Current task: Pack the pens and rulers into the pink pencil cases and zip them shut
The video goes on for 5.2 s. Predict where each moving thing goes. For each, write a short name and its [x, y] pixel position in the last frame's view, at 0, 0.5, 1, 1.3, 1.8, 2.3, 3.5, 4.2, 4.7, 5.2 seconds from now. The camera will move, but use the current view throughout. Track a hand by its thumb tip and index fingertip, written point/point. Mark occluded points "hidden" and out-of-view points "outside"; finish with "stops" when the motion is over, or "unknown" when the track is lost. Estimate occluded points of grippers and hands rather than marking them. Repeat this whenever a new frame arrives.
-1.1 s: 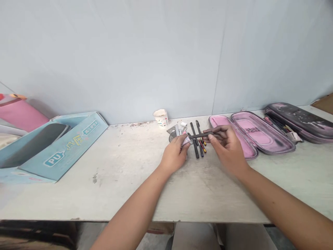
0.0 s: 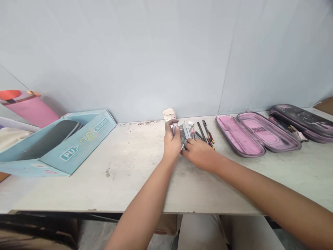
pale pink highlighter: hidden [198, 139] [201, 140] [199, 139] [183, 142] [182, 142] [273, 124] [272, 129] stops
pale pink highlighter cap: hidden [213, 126] [209, 132] [197, 132] [178, 132] [177, 133] hidden hidden hidden hidden
black pen: [201, 132] [201, 132] [201, 132] [201, 132] [201, 132] [201, 132] [201, 132] [201, 132] [201, 132] [228, 134]
right hand: [189, 153]/[186, 155] [214, 128]/[212, 124] [210, 132]/[209, 131] [208, 136]/[202, 137] [204, 141]/[195, 144] [201, 143]/[193, 152] [283, 130]/[283, 127] [210, 157]/[210, 142] [206, 157]/[208, 144] [236, 146]/[237, 141]

